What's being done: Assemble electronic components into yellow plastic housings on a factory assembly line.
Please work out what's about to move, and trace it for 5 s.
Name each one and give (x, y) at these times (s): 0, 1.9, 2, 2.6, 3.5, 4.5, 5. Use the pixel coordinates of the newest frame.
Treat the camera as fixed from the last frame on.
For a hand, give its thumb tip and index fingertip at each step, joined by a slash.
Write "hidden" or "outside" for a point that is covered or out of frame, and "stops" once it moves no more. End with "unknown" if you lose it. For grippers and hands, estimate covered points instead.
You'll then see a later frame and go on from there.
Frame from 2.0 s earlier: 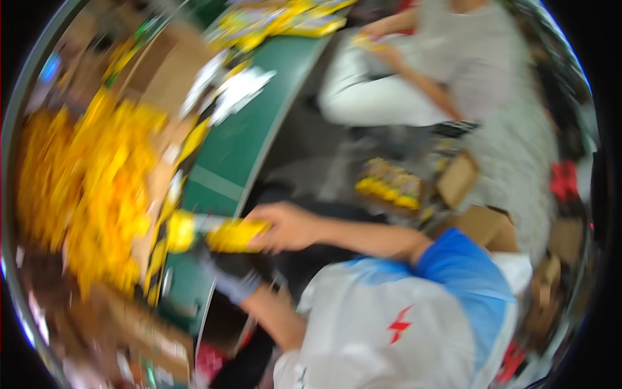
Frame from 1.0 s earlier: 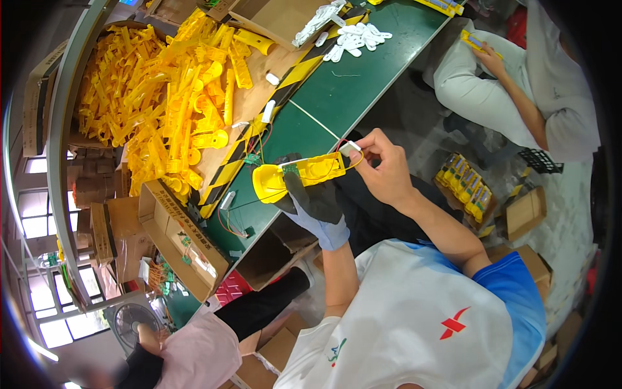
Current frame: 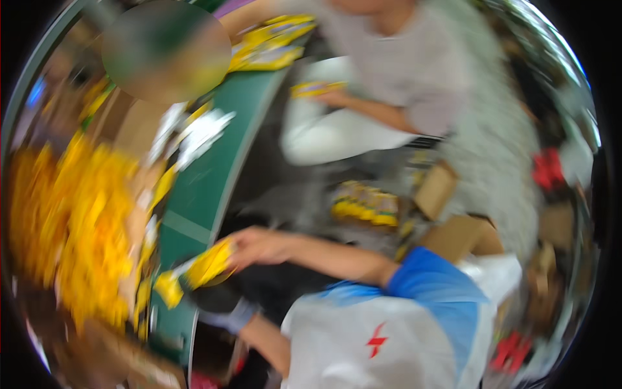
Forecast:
yellow plastic housing: (197, 270) (225, 98) stops
green circuit board with wired battery: (185, 275) (215, 95) stops
green circuit board with wired battery: (146, 282) (146, 282) (146, 282) (154, 284) (154, 280) (179, 279) (145, 261)
left hand: (194, 276)/(187, 260) (158, 270)/(127, 268) (161, 271)/(132, 269) (171, 272)/(140, 273) (141, 316)/(135, 317) (105, 228)/(91, 238) (104, 238)/(102, 249)
right hand: (230, 259)/(215, 253) (244, 130)/(246, 119) (236, 148)/(235, 137) (143, 253)/(134, 261) (162, 227)/(155, 225) (184, 269)/(179, 270) (155, 253)/(153, 254)

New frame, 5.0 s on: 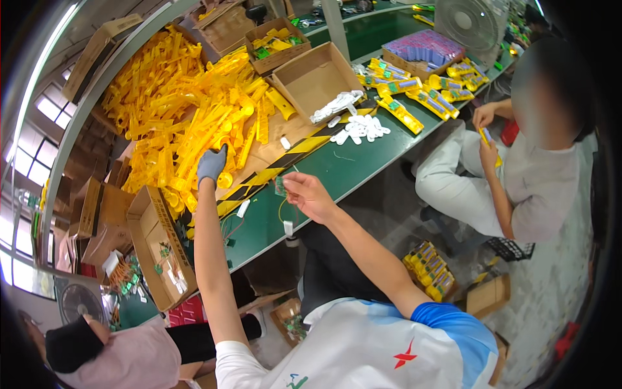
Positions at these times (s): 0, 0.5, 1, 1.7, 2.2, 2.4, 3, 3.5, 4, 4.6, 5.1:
yellow plastic housing: hidden (190, 174) (190, 195) (283, 246) (268, 241) (287, 237) (296, 240) (286, 243) (290, 236) (318, 224) (315, 225)
green circuit board with wired battery: (281, 187) (298, 217) (292, 230) (301, 247) (312, 266) (294, 236) (294, 232) (282, 235) (287, 230) (315, 217) (310, 215)
left hand: (227, 146)/(216, 153) (209, 151)/(204, 160) (190, 219)/(201, 211) (277, 253)/(285, 233) (256, 243)/(265, 226) (272, 240)/(282, 227) (283, 240)/(295, 229) (280, 245)/(278, 235) (285, 239)/(283, 229) (308, 231)/(303, 214) (310, 216)/(313, 209)
right hand: (284, 187)/(279, 186) (304, 218)/(301, 211) (299, 234)/(301, 230) (306, 248)/(307, 241) (315, 268)/(315, 259) (298, 236)/(303, 232) (297, 230)/(297, 225) (290, 231)/(291, 228) (295, 227)/(300, 228) (320, 216)/(324, 222) (319, 212)/(325, 221)

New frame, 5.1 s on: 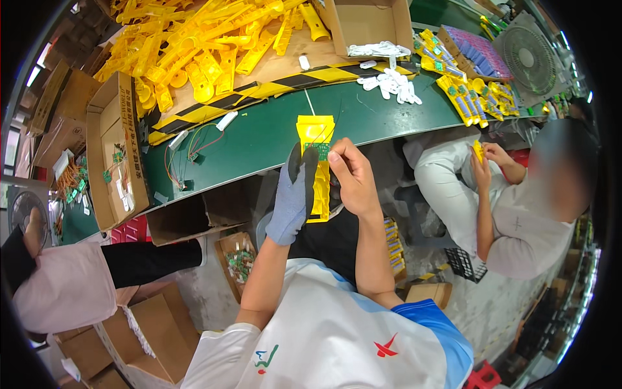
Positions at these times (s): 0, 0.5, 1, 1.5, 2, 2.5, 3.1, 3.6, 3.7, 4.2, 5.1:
yellow plastic housing: (316, 167) (315, 166) (270, 156) (252, 146) (246, 152) (251, 158) (262, 149) (273, 138) (269, 141) (272, 142) (287, 141)
green circuit board with wired battery: (316, 153) (317, 152) (267, 142) (251, 131) (238, 137) (238, 141) (258, 133) (270, 121) (265, 125) (270, 126) (285, 127)
small white oval plastic piece: hidden hidden hidden hidden hidden hidden hidden (373, 91) (365, 97) (349, 104) (301, 121)
small white oval plastic piece: hidden hidden hidden hidden hidden hidden hidden (369, 81) (361, 85) (344, 91) (344, 91)
left hand: (316, 154)/(319, 147) (307, 159)/(307, 147) (258, 146)/(270, 137) (251, 142)/(254, 136) (232, 144)/(252, 129) (229, 148)/(252, 134) (247, 136)/(264, 129) (260, 124)/(275, 124) (258, 126)/(272, 125) (262, 126)/(277, 127) (279, 128)/(271, 117)
right hand: (331, 154)/(332, 166) (325, 157)/(326, 165) (302, 181)/(301, 184) (310, 190)/(308, 190) (289, 181)/(287, 169) (285, 189)/(271, 153) (366, 92)/(371, 82) (366, 93)/(368, 91) (360, 101)/(363, 98) (351, 107)/(350, 106) (294, 128)/(293, 113)

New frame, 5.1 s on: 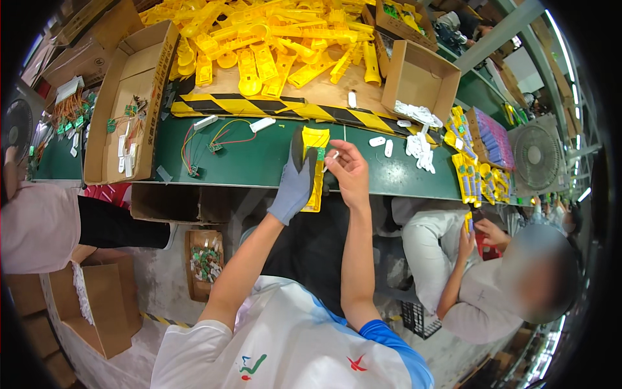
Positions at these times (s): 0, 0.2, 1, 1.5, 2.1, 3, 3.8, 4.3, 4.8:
yellow plastic housing: (314, 168) (313, 169) (311, 170) (312, 168) (316, 169) (314, 174) (319, 170) (318, 172) (327, 164)
green circuit board with wired battery: (317, 154) (315, 154) (312, 156) (316, 156) (320, 157) (318, 158) (324, 156) (326, 162) (350, 159)
small white oval plastic piece: (335, 156) (324, 153) (318, 156) (319, 158) (326, 158) (322, 157) (325, 158) (324, 166) (324, 164)
left hand: (313, 154)/(306, 139) (311, 153)/(299, 130) (309, 160)/(307, 150) (309, 164)/(308, 151) (319, 163)/(318, 152) (316, 157)/(314, 149) (319, 159)/(317, 153) (316, 168)/(318, 160) (312, 163)/(306, 143)
right hand: (327, 159)/(330, 145) (322, 163)/(329, 147) (319, 167)/(319, 152) (320, 169)/(319, 152) (325, 169)/(326, 151) (321, 168)/(322, 152) (326, 168)/(326, 154) (323, 176)/(326, 161) (315, 192)/(331, 162)

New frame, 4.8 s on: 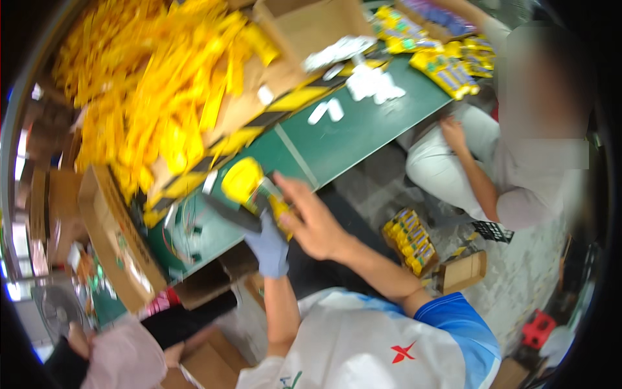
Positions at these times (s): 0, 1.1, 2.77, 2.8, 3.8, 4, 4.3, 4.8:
yellow plastic housing: (260, 197) (406, 78) (433, 80) stops
green circuit board with wired battery: (262, 190) (421, 75) stops
green circuit board with wired battery: (192, 226) (192, 226) (261, 212) (268, 223) (276, 278) (276, 252) (272, 236) (276, 254)
left hand: (258, 197)/(243, 180) (295, 248)/(282, 231) (257, 203)/(246, 193) (242, 207)/(237, 195) (193, 254)/(202, 234) (183, 267)/(183, 255) (211, 295)/(178, 298) (261, 260)/(255, 242)
right hand: (280, 219)/(277, 179) (413, 97)/(425, 84) (346, 128)/(343, 114) (328, 165)/(324, 140) (277, 289)/(269, 276) (277, 267)/(275, 254) (275, 245)/(273, 232) (277, 253)/(254, 255)

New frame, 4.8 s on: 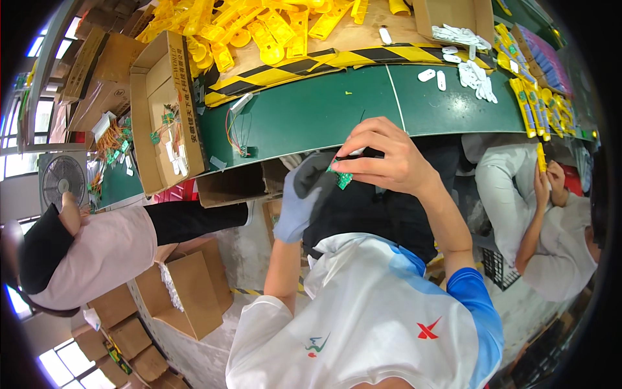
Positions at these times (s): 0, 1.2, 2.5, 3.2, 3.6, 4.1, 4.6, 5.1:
yellow plastic housing: hidden hidden (324, 133) (369, 148) (366, 150) (368, 155) (369, 159) (362, 162)
green circuit board with wired battery: (343, 178) (365, 153) (354, 191) (368, 146) (367, 142) (368, 144) (365, 145) (361, 151)
left hand: (327, 178)/(327, 158) (336, 146)/(337, 130) (309, 152)/(323, 120) (351, 150)/(364, 129) (358, 150)/(365, 132) (360, 147)/(369, 142) (369, 148)/(369, 145) (365, 150)/(366, 148)
right hand: (355, 175)/(340, 165) (374, 157)/(375, 149) (366, 190)/(365, 182) (380, 142)/(380, 135) (378, 140)/(379, 133) (377, 141)/(381, 139) (377, 147)/(382, 151) (442, 79)/(449, 81)

